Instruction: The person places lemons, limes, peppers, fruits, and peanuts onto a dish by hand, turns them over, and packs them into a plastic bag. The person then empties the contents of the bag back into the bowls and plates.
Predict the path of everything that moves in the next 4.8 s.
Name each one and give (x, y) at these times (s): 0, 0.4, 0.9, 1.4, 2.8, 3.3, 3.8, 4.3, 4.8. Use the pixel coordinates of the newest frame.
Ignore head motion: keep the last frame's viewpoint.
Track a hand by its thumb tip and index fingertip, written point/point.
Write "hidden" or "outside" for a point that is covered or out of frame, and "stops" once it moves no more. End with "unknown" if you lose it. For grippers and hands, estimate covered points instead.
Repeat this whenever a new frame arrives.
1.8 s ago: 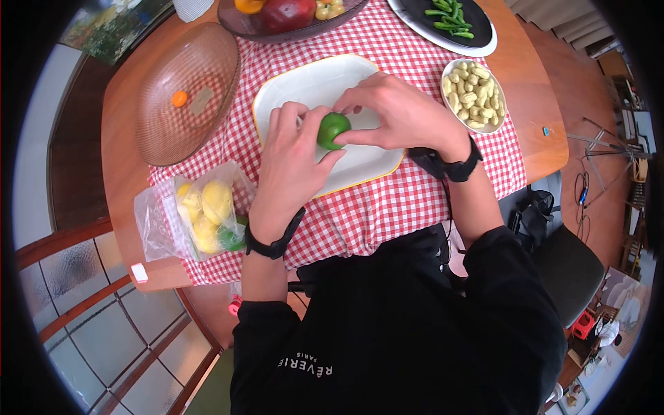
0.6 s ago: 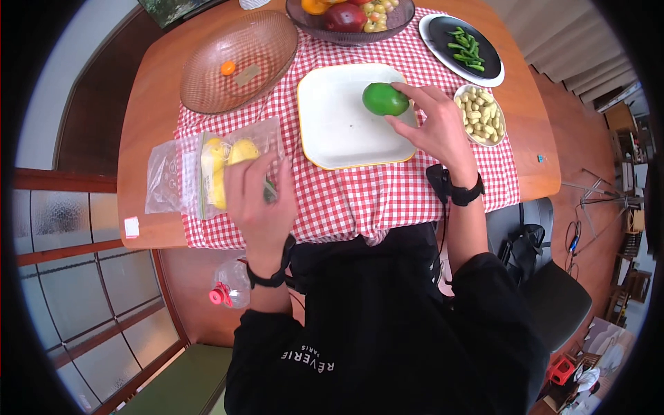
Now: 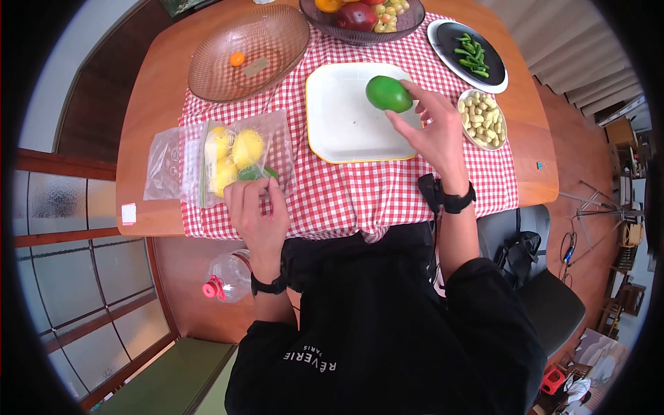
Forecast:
green lime: (389, 94) (284, 154) (274, 154) (268, 150) (242, 117) outside (242, 35) (278, 49) (276, 34)
green lime: (256, 176) (256, 176) (256, 176) (256, 176) (218, 164) (231, 51) (261, 56) (256, 60) (254, 59)
yellow lemon: (247, 148) (247, 148) (247, 148) (247, 148) (241, 149) (289, 23) (260, 23) (281, 23) (271, 17)
yellow lemon: (224, 177) (224, 177) (224, 177) (224, 177) (229, 186) (269, 89) (289, 41) (252, 34) (244, 50)
yellow lemon: (218, 143) (218, 143) (218, 143) (218, 143) hidden (312, 42) (290, 7) (260, 3) (217, 23)
clear zip bag with green seal: (245, 158) (245, 158) (245, 161) (245, 160) (223, 146) (255, 40) (268, 33) (267, 27) (245, 31)
left hand: (270, 183)/(268, 183) (269, 181)/(265, 182) (273, 184)/(269, 183) (277, 185)/(271, 184) (194, 139)/(196, 120) (188, 1)/outside (238, 68)/(242, 60) (239, 52)/(240, 47) (197, 43)/(187, 41)
right hand: (393, 114)/(405, 84) (290, 172)/(296, 141) (286, 171)/(299, 156) (295, 166)/(302, 158) (403, 147)/(396, 136) (324, 66)/(279, 73) (302, 18)/(297, 25) outside/(291, 6) (231, 1)/outside

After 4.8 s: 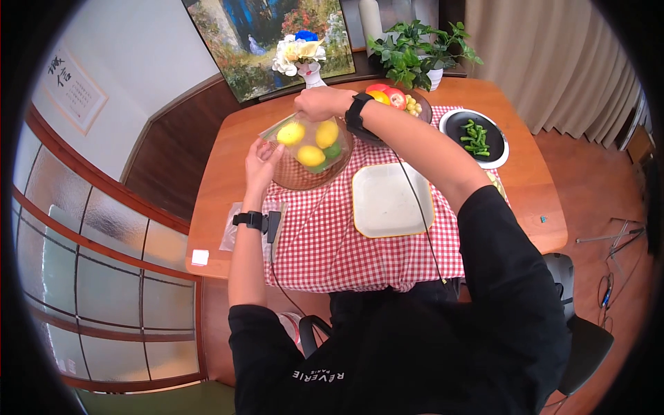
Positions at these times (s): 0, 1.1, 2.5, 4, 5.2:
yellow lemon: (327, 134) (318, 144) (311, 145) stops
yellow lemon: (310, 156) (303, 160) (298, 174) stops
yellow lemon: (290, 133) (293, 134) (300, 154) stops
clear zip bag with green seal: (308, 138) (301, 136) (261, 117) (304, 234) (303, 229)
small bowl of peanuts: (497, 185) (497, 185) (497, 185) (497, 185) (483, 196)
left hand: (278, 145)/(268, 140) (285, 125)/(282, 121) (240, 122)/(241, 122) (318, 238)/(314, 230) (350, 229)/(351, 224)
right hand: (300, 119)/(306, 115) (301, 107)/(304, 106) (303, 82)/(299, 57) (442, 209)/(443, 197) (498, 207)/(501, 205)

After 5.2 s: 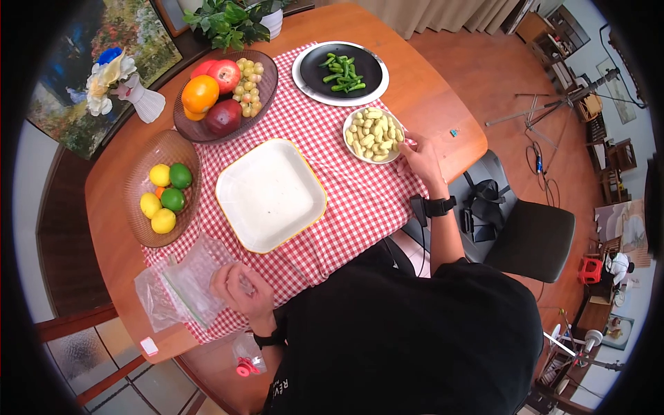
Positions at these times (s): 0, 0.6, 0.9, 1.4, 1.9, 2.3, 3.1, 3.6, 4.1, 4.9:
small bowl of peanuts: (373, 135) (374, 134) (374, 134) (383, 124) (372, 134) (374, 133) (377, 142) stops
left hand: (240, 267)/(237, 263) (242, 269)/(238, 263) (243, 271)/(239, 267) (251, 271)/(246, 265) (251, 269)/(247, 263) (253, 265)/(250, 259) (253, 267)/(250, 261) (256, 274)/(252, 268) (253, 280)/(249, 274) (256, 279)/(251, 274)
right hand: (398, 144)/(400, 137) (399, 144)/(398, 134) (400, 142)/(397, 135) (413, 134)/(409, 126) (401, 140)/(399, 131) (403, 141)/(400, 130) (413, 117)/(414, 116) (377, 75)/(380, 81) (377, 74)/(378, 77) (377, 75)/(378, 72)

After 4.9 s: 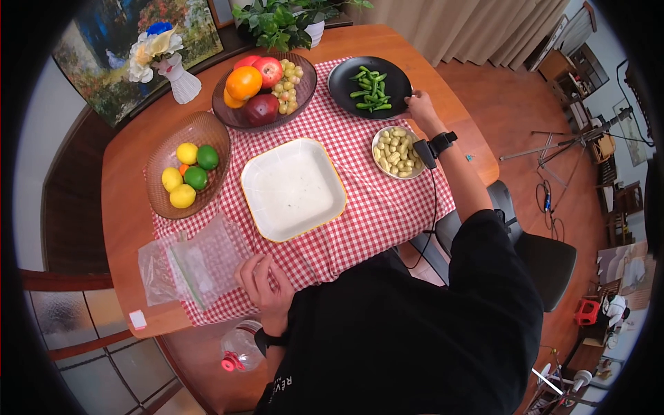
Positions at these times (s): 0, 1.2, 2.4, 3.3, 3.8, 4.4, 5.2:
black plate: (369, 88) (333, 154) (341, 146) (392, 90) (376, 90) (370, 87) (364, 99)
bunch of green chili peppers: (370, 89) (320, 168) (284, 184) (290, 189) stops
left hand: (269, 262)/(266, 255) (316, 248)/(308, 223) (314, 177)/(316, 145) (303, 268)/(307, 253) (286, 271)/(290, 257) (287, 279)/(294, 263) (242, 265)/(224, 243)
right hand: (405, 95)/(406, 93) (372, 135)/(367, 127) (374, 123)/(369, 109) (430, 95)/(429, 91) (412, 97)/(410, 96) (406, 90)/(409, 89) (310, 192)/(295, 172)

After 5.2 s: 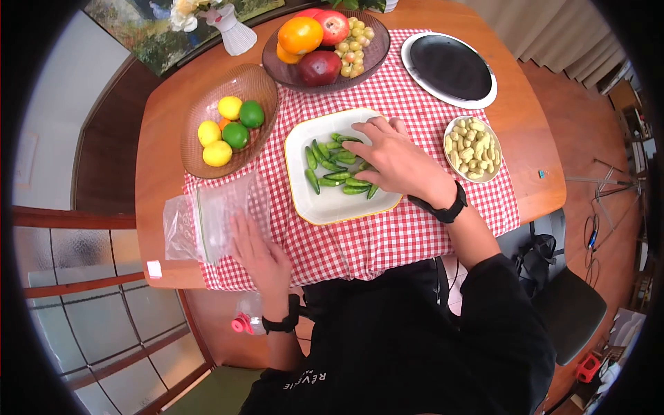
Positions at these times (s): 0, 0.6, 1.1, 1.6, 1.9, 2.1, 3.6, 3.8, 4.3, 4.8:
left hand: (269, 241)/(252, 214) (319, 214)/(316, 186) (329, 166)/(326, 155) (305, 155)/(301, 146) (314, 158)/(308, 143) (324, 165)/(318, 142) (333, 188)/(332, 171) (335, 188)/(339, 175) (332, 174)/(334, 163) (330, 170)/(331, 164)
right hand: (363, 174)/(349, 148) (361, 170)/(349, 157) (375, 155)/(374, 149) (376, 151)/(376, 145) (372, 146)/(365, 134) (373, 152)/(368, 140) (367, 179)/(366, 164) (364, 179)/(364, 169) (368, 163)/(371, 158) (368, 169)/(374, 167)

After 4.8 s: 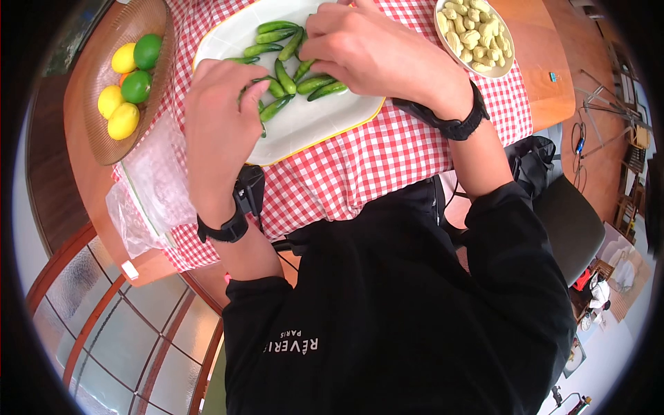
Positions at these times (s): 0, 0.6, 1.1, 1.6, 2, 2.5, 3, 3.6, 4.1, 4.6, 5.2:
bunch of green chili peppers: (284, 68) (284, 72) (276, 63) (273, 64) (272, 64) (270, 63) (274, 62) (277, 64) (277, 58) (284, 68) (284, 66)
left hand: (261, 83)/(260, 73) (267, 118)/(263, 94) (269, 104)/(271, 89) (268, 103)/(270, 87) (271, 107)/(281, 88) (277, 101)/(274, 90) (282, 97)/(277, 86) (276, 101)/(279, 86) (274, 87)/(271, 74) (266, 79)/(265, 63) (268, 100)/(271, 81)
right hand: (322, 66)/(332, 61) (320, 63)/(334, 54) (310, 99)/(311, 88) (317, 72)/(321, 65) (315, 82)/(311, 75) (312, 81)/(316, 78) (313, 78)/(319, 74) (317, 75)/(319, 72) (316, 84)/(325, 74) (312, 71)/(316, 63) (316, 59)/(322, 49)

